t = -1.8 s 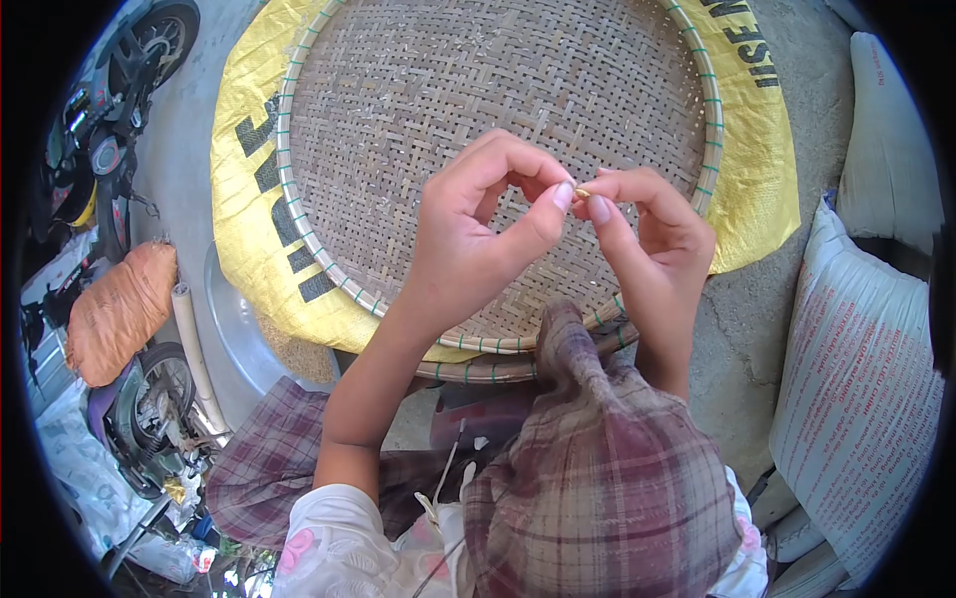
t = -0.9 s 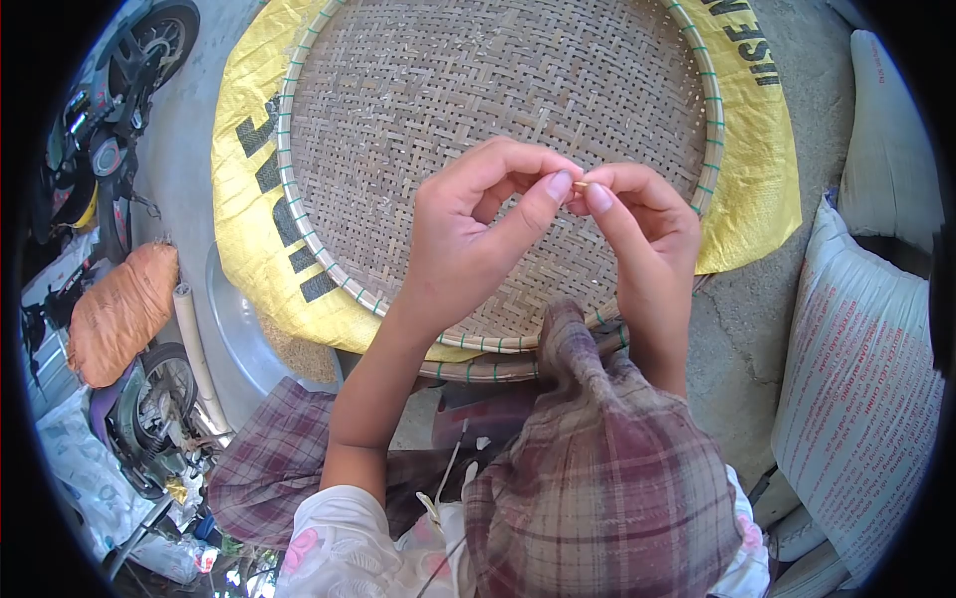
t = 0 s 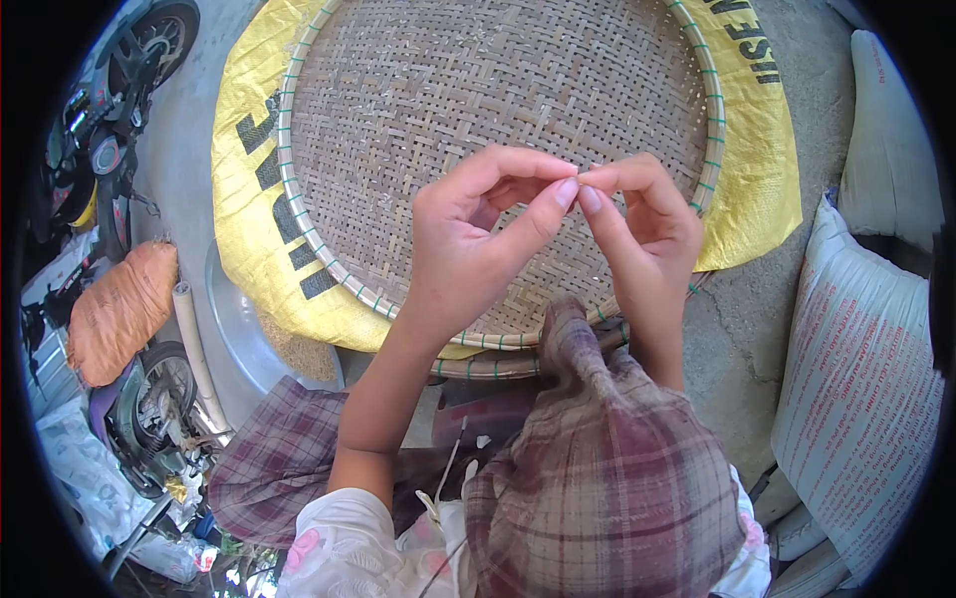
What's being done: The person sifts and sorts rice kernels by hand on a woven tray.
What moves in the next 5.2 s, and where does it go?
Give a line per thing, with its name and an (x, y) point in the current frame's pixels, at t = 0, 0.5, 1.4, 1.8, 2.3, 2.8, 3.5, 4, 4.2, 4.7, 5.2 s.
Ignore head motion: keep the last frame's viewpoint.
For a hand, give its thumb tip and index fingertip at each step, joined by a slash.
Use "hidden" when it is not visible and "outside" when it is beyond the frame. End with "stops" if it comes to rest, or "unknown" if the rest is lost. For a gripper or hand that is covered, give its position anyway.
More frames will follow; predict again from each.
single rice kernel: hidden hidden hidden hidden (541, 178) (552, 189) (545, 187) (553, 196) hidden hidden hidden
left hand: (565, 196)/(567, 167) (563, 195)/(559, 180) (235, 273)/(214, 266) (564, 204)/(560, 182) (525, 183)/(535, 176) (544, 198)/(550, 191) (532, 198)/(535, 190) (540, 217)/(543, 201) (542, 221)/(541, 207) (284, 227)/(277, 222) (232, 259)/(227, 251)
right hand: (580, 199)/(581, 179) (576, 197)/(572, 184) (596, 208)/(609, 187) (618, 203)/(630, 180) (627, 189)/(622, 166) (559, 210)/(559, 192) (552, 201)/(545, 190) (558, 200)/(544, 202) (552, 203)/(537, 208) (571, 184)/(567, 185) (665, 173)/(655, 143)

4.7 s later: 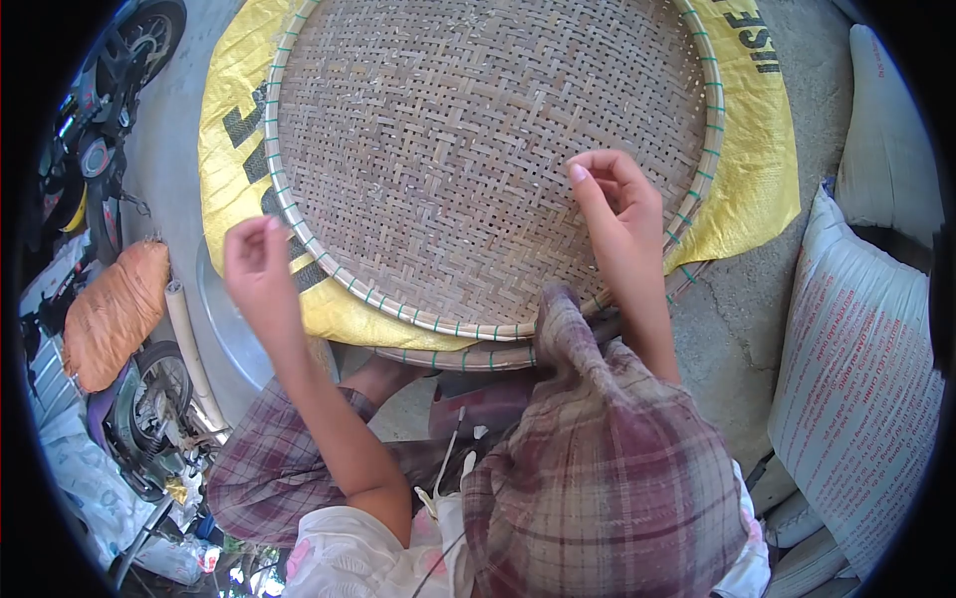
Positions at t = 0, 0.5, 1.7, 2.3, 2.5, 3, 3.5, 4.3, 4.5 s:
round woven bamboo sieve tray: (493, 115) (493, 115) (470, 112) (586, 109) (645, 128) (716, 141) (713, 135) (726, 128) (724, 125)
left hand: (274, 222)/(267, 217) (222, 257)/(216, 249) (264, 242)/(243, 238) (323, 133)/(306, 123) (401, 94)/(384, 74) (369, 91)/(322, 74) (449, 60)/(397, 27) (398, 144)/(393, 116) (468, 113)/(450, 77)
right hand: (570, 172)/(566, 173) (667, 162)/(656, 131) (684, 167)/(759, 149) (811, 210)/(804, 200) (829, 246)/(824, 235) (864, 294)/(866, 285) (832, 283)/(836, 272) (824, 283)/(828, 275) (818, 279)/(819, 268)

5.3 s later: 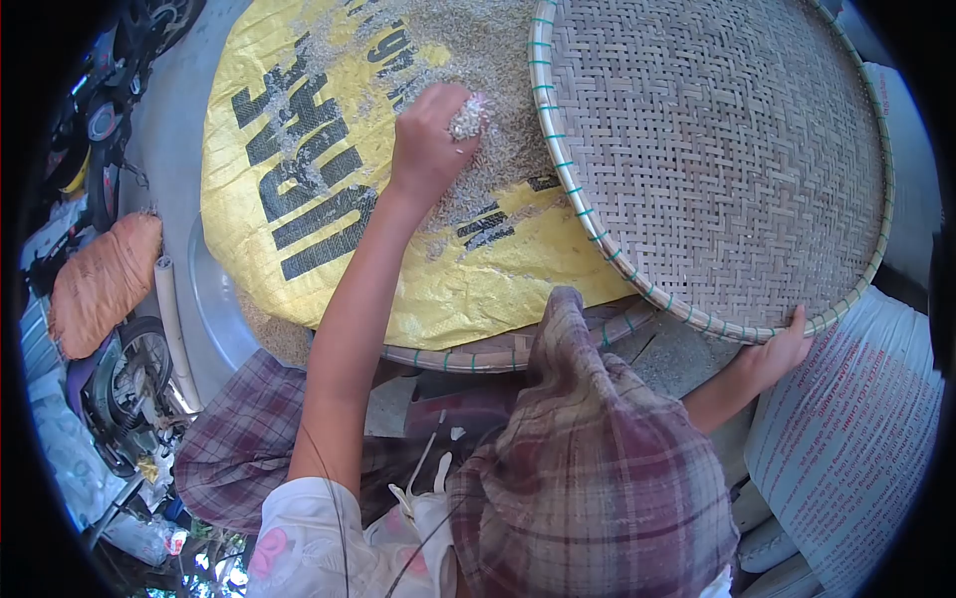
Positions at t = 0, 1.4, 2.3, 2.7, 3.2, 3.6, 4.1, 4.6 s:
round woven bamboo sieve tray: (719, 147) (700, 141) (536, 105) (509, 108) stops
handful of rice grains: (468, 118) (615, 35) (492, 42) (462, 41) (438, 30) (387, 25) (480, 73) (482, 95)
left hand: (480, 117)/(470, 96) outside outside/(499, 13) outside/(451, 9) outside outside outside outside
right hand: (800, 305)/(808, 296) (799, 281)/(799, 275) (699, 190)/(714, 175) (686, 171)/(688, 156) stops

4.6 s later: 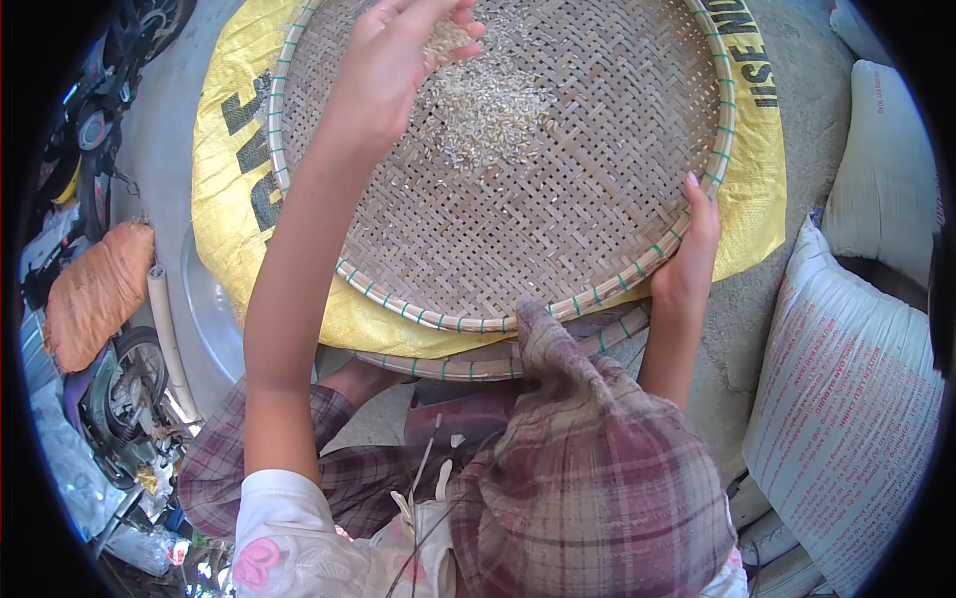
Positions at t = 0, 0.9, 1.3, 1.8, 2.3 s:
round woven bamboo sieve tray: (502, 114) (501, 114) (498, 113) (473, 123) (469, 123)
handful of rice grains: (481, 102) (484, 98) (484, 98) (461, 91) (455, 106)
left hand: outside (473, 39)/(460, 40) (302, 195)/(280, 199) (289, 241)/(279, 233) (290, 237)/(272, 231)

